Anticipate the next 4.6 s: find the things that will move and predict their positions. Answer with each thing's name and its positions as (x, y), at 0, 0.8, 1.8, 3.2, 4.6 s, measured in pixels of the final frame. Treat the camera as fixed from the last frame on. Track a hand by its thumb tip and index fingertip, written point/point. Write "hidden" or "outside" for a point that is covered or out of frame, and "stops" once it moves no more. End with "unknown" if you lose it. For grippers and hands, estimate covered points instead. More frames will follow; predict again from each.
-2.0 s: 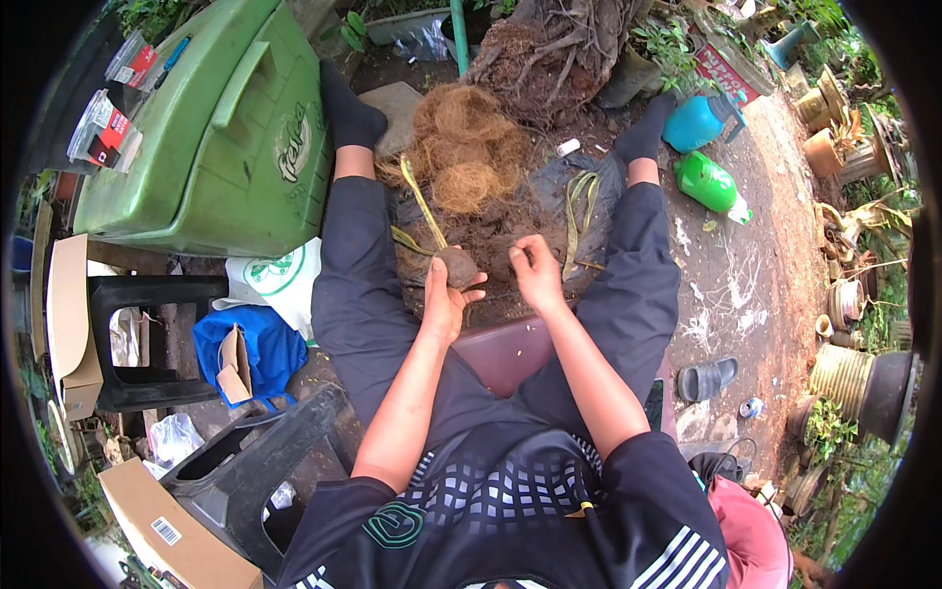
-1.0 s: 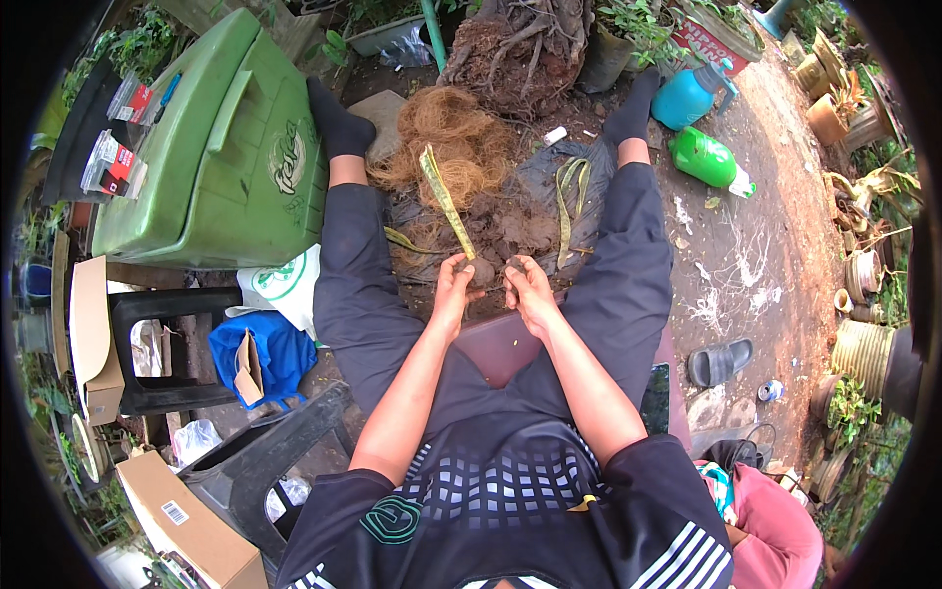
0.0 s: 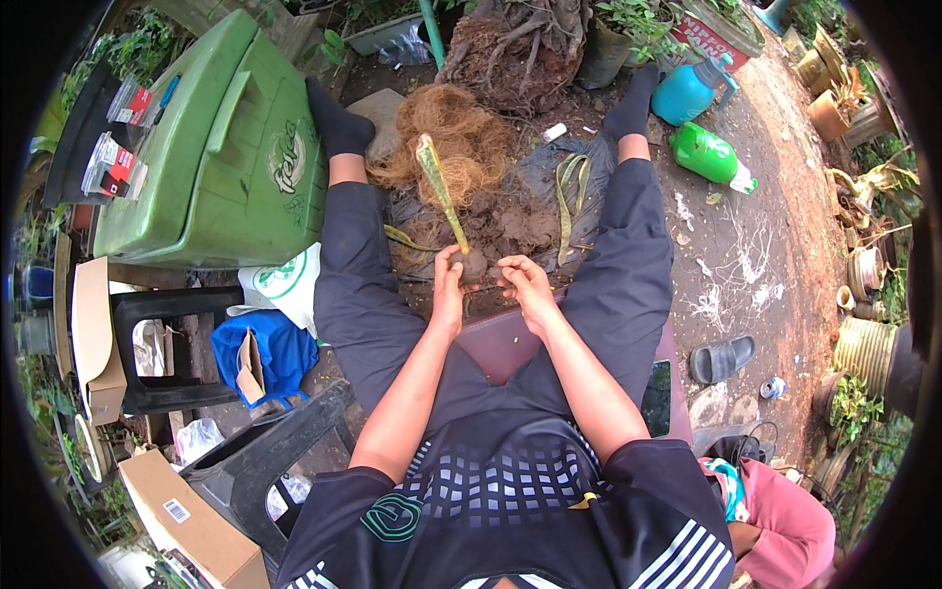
snake plant cutting in soil ball: (473, 264) (477, 274) (480, 283) (484, 278) (492, 278)
left hand: (457, 262)/(459, 246) (465, 278)/(464, 255) (471, 280)/(472, 263) (475, 276)/(480, 260) (480, 281)/(482, 270)
right hand: (502, 273)/(500, 262) (485, 278)/(490, 263) (480, 297)/(477, 269) (487, 281)/(484, 264) (498, 277)/(491, 266)

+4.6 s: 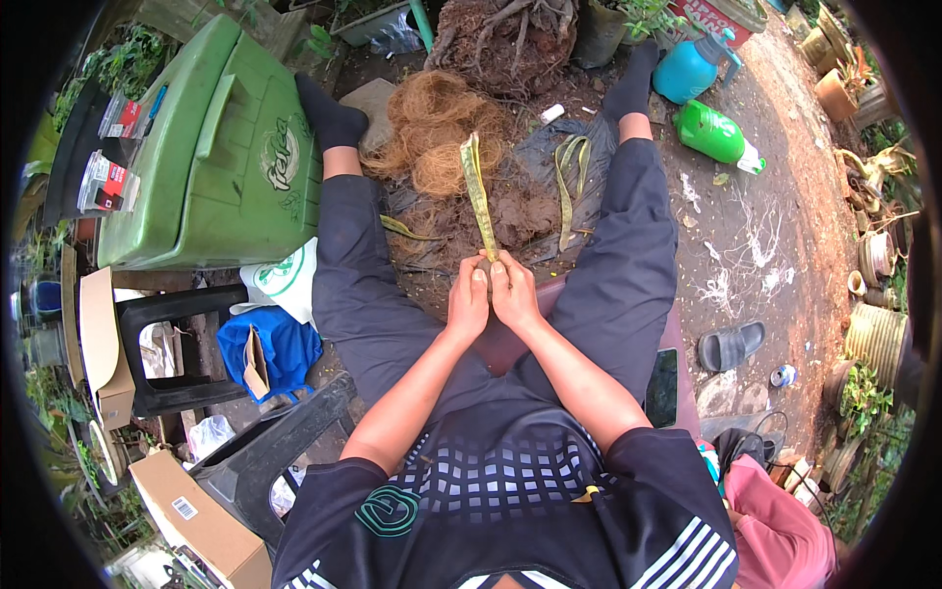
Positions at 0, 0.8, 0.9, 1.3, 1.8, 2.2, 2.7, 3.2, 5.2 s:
snake plant cutting in soil ball: (490, 267) (483, 272) (480, 271) (478, 276) (473, 277) (476, 292) (466, 294) (468, 278) (485, 282)
left hand: (478, 270)/(481, 258) (471, 268)/(482, 264) (468, 268)/(480, 266) (461, 267)/(475, 262) (440, 259)/(474, 255) (436, 259)/(480, 248) (426, 246)/(457, 241) (441, 257)/(468, 255) (480, 269)/(479, 239)
right hand: (495, 265)/(488, 254) (492, 273)/(481, 263) (491, 272)/(478, 262) (483, 270)/(474, 259) (506, 250)/(485, 246) (474, 285)/(475, 250) (468, 311)/(469, 271) (472, 300)/(473, 254) (490, 264)/(483, 258)

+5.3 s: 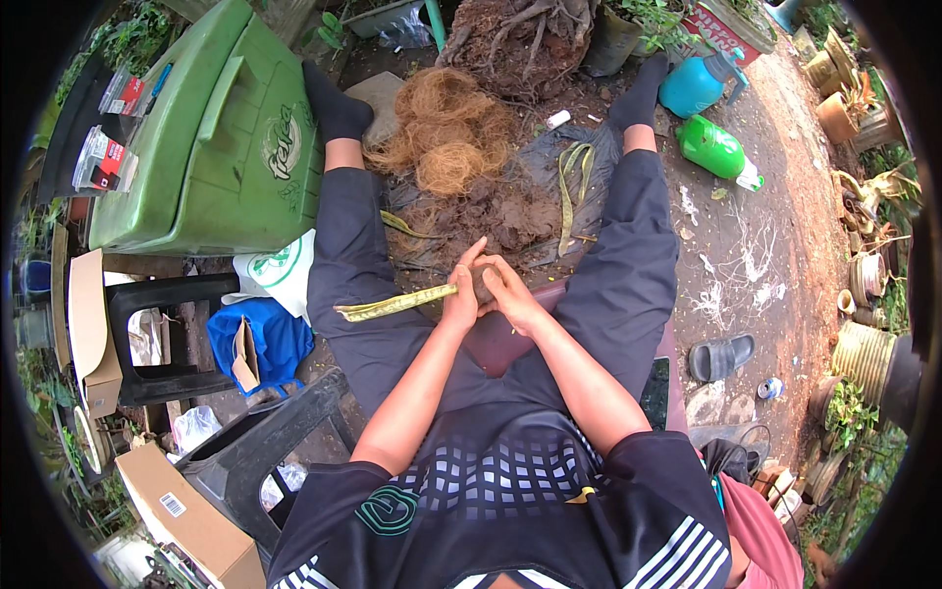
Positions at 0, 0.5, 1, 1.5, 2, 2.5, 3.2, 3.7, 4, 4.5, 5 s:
snake plant cutting in soil ball: (481, 284) (486, 281) (485, 274) (497, 271) (482, 254) (501, 267) (467, 266) (482, 274) (484, 272) (492, 259) (496, 266)
left hand: (461, 264)/(481, 240) (473, 266)/(484, 239) (476, 262)/(481, 242) (517, 281)/(493, 253) (473, 259)/(470, 242) (513, 279)/(490, 251) (443, 246)/(464, 248) (440, 243)/(486, 244) (444, 242)/(488, 242) (460, 249)/(484, 235) (495, 265)/(487, 252)
right hand: (482, 272)/(476, 267) (480, 273)/(482, 265) (499, 252)/(487, 260) (511, 252)/(497, 258) (495, 266)/(487, 235) (512, 246)/(496, 248) (475, 293)/(485, 252) (469, 301)/(484, 256) (474, 300)/(487, 262) (475, 286)/(497, 239) (485, 282)/(503, 253)

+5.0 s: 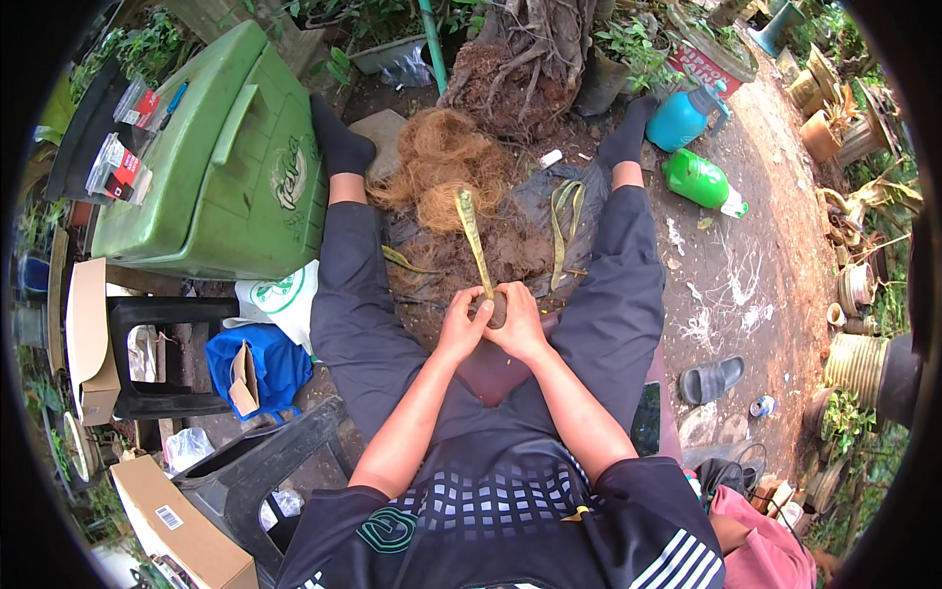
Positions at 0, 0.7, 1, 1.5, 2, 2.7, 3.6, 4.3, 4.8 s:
snake plant cutting in soil ball: (492, 305) (492, 316) (498, 308) (500, 314) (484, 311) (471, 305) (468, 295) (470, 297) (477, 297)
left hand: (490, 304)/(483, 292) (457, 293)/(481, 296) (455, 295)/(474, 288) (462, 299)/(477, 291) (461, 294)/(491, 297) (436, 293)/(471, 286) (439, 286)/(460, 278) (445, 288)/(462, 279) (452, 301)/(461, 289)
right hand: (482, 320)/(498, 292) (482, 331)/(497, 299) (486, 325)/(500, 288) (489, 325)/(502, 291) (475, 330)/(487, 285) (443, 290)/(433, 272) (518, 270)/(516, 266) (503, 297)/(494, 290) (478, 315)/(490, 276)

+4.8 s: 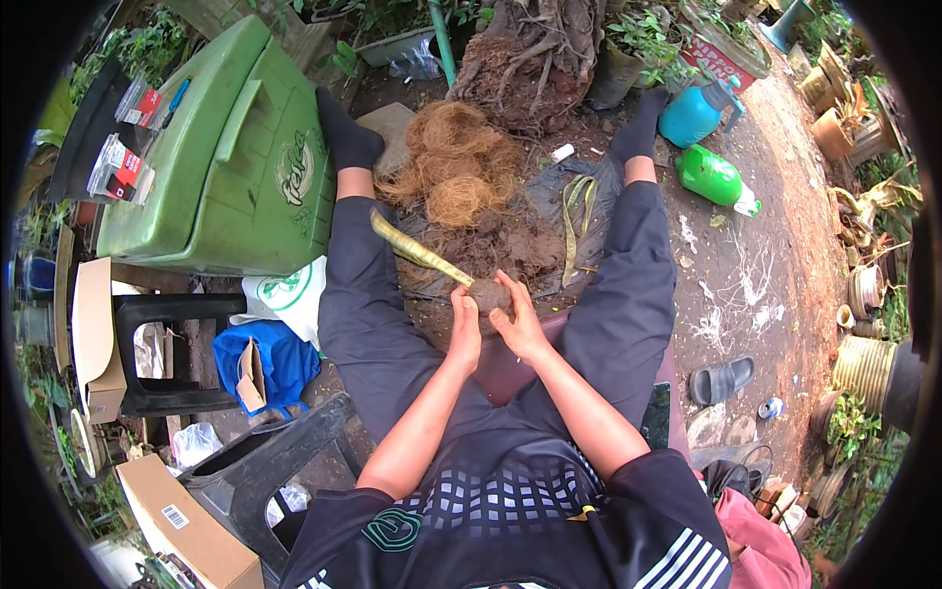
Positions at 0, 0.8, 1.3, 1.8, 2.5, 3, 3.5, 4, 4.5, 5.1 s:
snake plant cutting in soil ball: (487, 294) (504, 298) (509, 298) (494, 310) (475, 310) (513, 303) (498, 321) (488, 330) (474, 334) (467, 313)
left hand: (462, 298)/(471, 285) (485, 305)/(493, 284) (484, 303)/(500, 288) (464, 312)/(496, 284) (430, 304)/(477, 280) (517, 334)/(494, 279) (491, 356)/(475, 300) (487, 359)/(483, 297) (452, 345)/(475, 300) (422, 302)/(465, 275)
right hand: (488, 313)/(500, 273) (490, 307)/(508, 284) (496, 303)/(512, 282) (484, 309)/(494, 286) (477, 331)/(495, 289) (563, 294)/(526, 260) (491, 330)/(501, 286) (500, 331)/(496, 296) (486, 336)/(485, 300) (473, 337)/(480, 282)

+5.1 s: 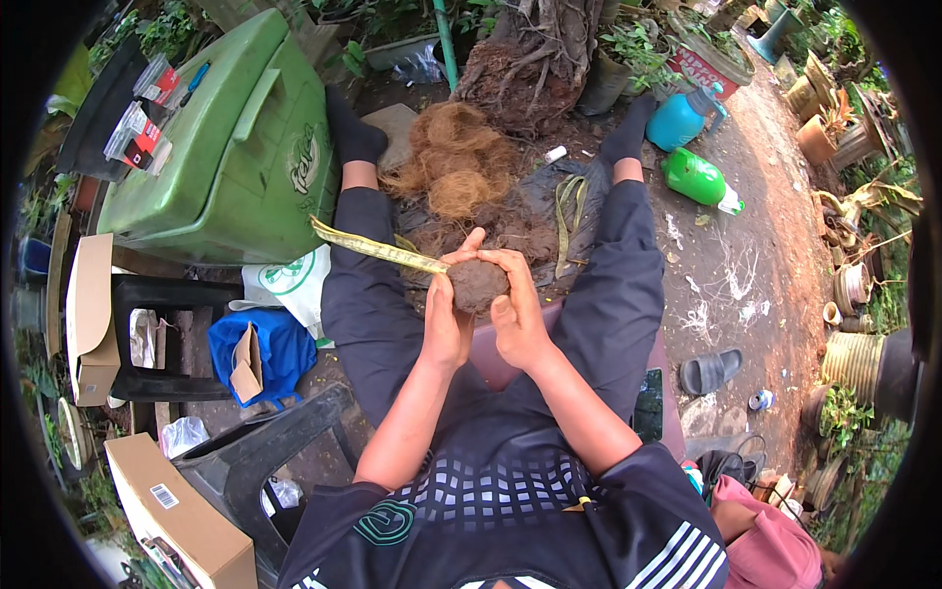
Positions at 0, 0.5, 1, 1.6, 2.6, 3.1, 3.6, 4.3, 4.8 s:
snake plant cutting in soil ball: (474, 283) (472, 291) (462, 302) (457, 301) (484, 285) (497, 293) (491, 291) (490, 287) (502, 297)
left hand: (431, 272)/(471, 249) (438, 267)/(471, 258) (401, 269)/(456, 276) (399, 287)/(458, 286) (486, 290)/(476, 272) (490, 295)/(488, 274) (489, 294)/(486, 269) (497, 289)/(475, 272) (511, 308)/(490, 287)
right hand: (481, 301)/(486, 254) (472, 316)/(473, 275) (495, 301)/(492, 282) (470, 316)/(477, 295) (495, 282)/(487, 276) (503, 283)/(491, 279) (502, 285)/(488, 277) (508, 275)/(493, 273) (513, 284)/(497, 291)

